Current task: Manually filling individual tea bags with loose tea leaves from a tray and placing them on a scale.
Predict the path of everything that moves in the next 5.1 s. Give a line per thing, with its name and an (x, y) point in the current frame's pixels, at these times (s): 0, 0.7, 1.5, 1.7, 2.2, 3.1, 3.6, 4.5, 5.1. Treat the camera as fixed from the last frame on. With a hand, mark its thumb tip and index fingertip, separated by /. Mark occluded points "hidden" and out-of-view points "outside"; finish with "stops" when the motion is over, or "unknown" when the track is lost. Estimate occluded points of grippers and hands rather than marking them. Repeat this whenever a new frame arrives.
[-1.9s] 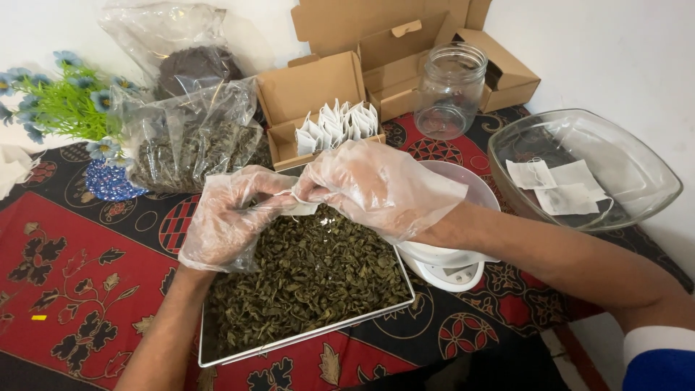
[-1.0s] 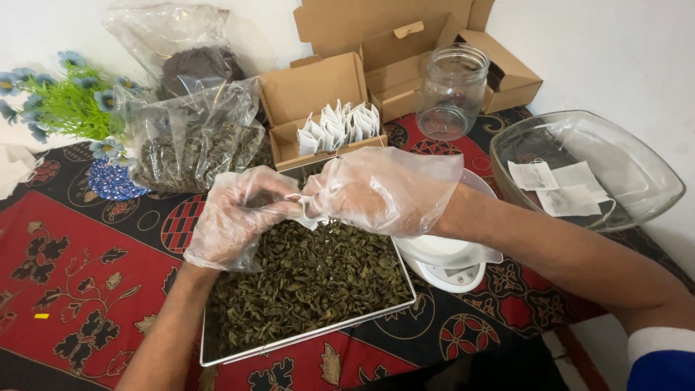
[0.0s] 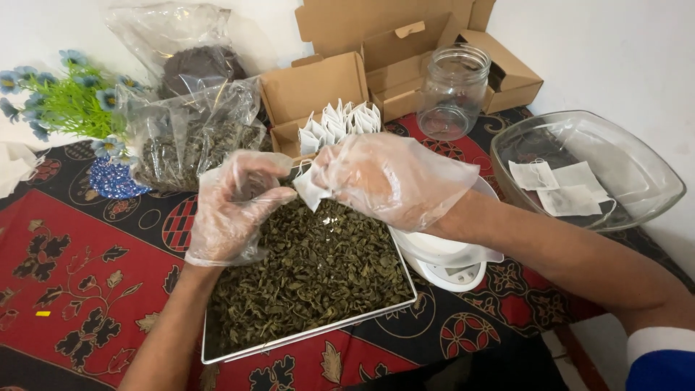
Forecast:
left hand: (292, 193)/(283, 170) (303, 199)/(299, 198) (304, 205)/(303, 196) (302, 200)/(300, 198) (297, 199)/(297, 199) (294, 244)/(301, 235) (277, 281)/(303, 242) (296, 233)/(298, 215) (297, 221)/(309, 215)
right hand: (368, 173)/(333, 149) (350, 189)/(331, 169) (323, 197)/(300, 176) (323, 200)/(297, 177) (322, 192)/(310, 184) (333, 182)/(318, 172) (339, 184)/(323, 172) (336, 181)/(322, 170) (333, 184)/(320, 175)

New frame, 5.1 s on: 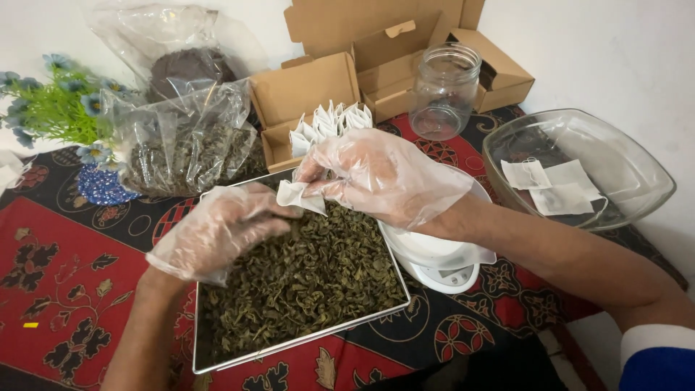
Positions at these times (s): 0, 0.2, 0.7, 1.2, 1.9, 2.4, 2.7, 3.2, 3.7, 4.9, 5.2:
white paper tea bag: (300, 197) (300, 199) (299, 200) (303, 200) (308, 210) (310, 215) (303, 196) (301, 196) (306, 205) stops
left hand: (286, 226)/(299, 219) (277, 233)/(287, 227) (282, 234)/(292, 226) (272, 205)/(281, 198) (280, 206)/(287, 199) (287, 216)/(287, 205) (257, 188)/(262, 181) (293, 231)/(300, 233) (277, 206)/(274, 199) (290, 239)/(295, 240) (275, 220)/(287, 215)
right hand: (319, 190)/(306, 181) (321, 191)/(305, 183) (320, 192)/(305, 184) (319, 191)/(304, 191) (318, 201)/(310, 204) (318, 204)/(307, 206) (328, 193)/(307, 184) (320, 191)/(305, 186) (322, 195)/(308, 196) (320, 200)/(308, 199) (318, 199)/(306, 199)

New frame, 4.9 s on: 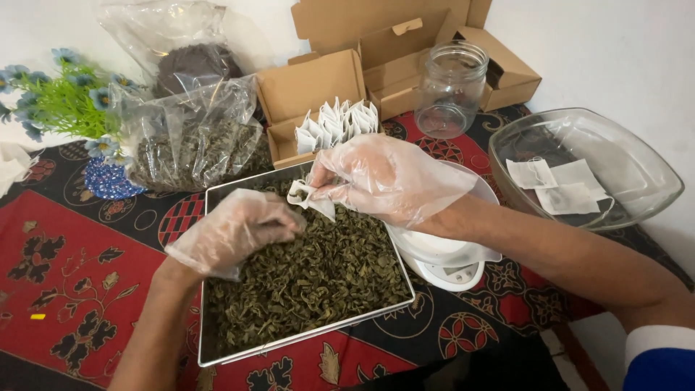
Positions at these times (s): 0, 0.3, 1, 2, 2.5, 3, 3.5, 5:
white paper tea bag: (311, 199) (311, 199) (310, 201) (316, 209) (317, 213) (311, 200) (301, 210) (304, 209)
left hand: (296, 235)/(301, 235) (282, 215)/(294, 210) (311, 264)/(312, 257) (292, 206)/(287, 202) (298, 210)/(296, 193) (284, 196)/(283, 189) (281, 194)/(278, 197) (280, 195)/(277, 200)
right hand: (329, 195)/(317, 194) (326, 194)/(314, 194) (325, 194)/(314, 196) (320, 202)/(318, 203) (326, 208)/(314, 204) (311, 186)/(298, 165) (336, 192)/(301, 190) (311, 202)/(301, 194)

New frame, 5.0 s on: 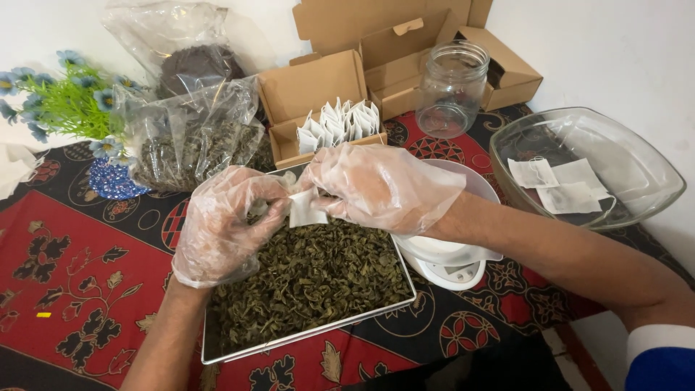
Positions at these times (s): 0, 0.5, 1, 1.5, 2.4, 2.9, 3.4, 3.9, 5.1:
white paper tea bag: (306, 209) (311, 212) (311, 220) (311, 204) (307, 190) (316, 189) (307, 200) (304, 202) (304, 195)
left hand: (283, 195)/(279, 200) (290, 200)/(289, 200) (294, 205)/(294, 204) (298, 204)/(296, 186) (280, 218)/(317, 199) (305, 199)/(311, 189) (323, 217)/(316, 200) (313, 211)/(314, 203) (307, 215)/(308, 208)
right hand: (313, 202)/(303, 194) (331, 204)/(316, 188) (335, 209)/(336, 208) (337, 206)/(322, 186) (338, 199)/(319, 168) (336, 186)/(335, 186) (323, 190)/(329, 192) (320, 195)/(334, 196) (319, 206)/(344, 203)

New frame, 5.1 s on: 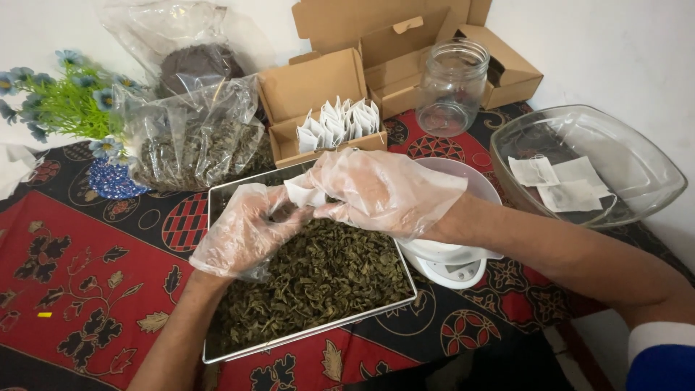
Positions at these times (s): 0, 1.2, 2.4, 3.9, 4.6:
left hand: (308, 213)/(309, 207) (317, 207)/(315, 199) (314, 233)/(324, 226) (288, 196)/(301, 185) (292, 193)/(301, 181)
right hand: (320, 204)/(345, 201) (343, 182)/(325, 171) (335, 191)/(334, 183) (329, 193)/(341, 180) (333, 199)/(339, 189)

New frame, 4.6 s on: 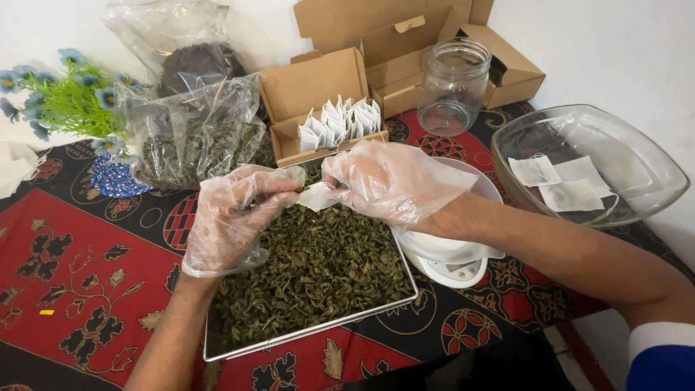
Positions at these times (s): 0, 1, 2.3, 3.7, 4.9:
left hand: (290, 193)/(299, 181) (301, 217)/(301, 182) (279, 185)/(286, 171) (297, 190)/(289, 184) (299, 195)/(301, 191)
right hand: (331, 199)/(337, 189) (329, 199)/(335, 196) (320, 187)/(303, 170) (323, 175)/(317, 175) (324, 187)/(323, 191)

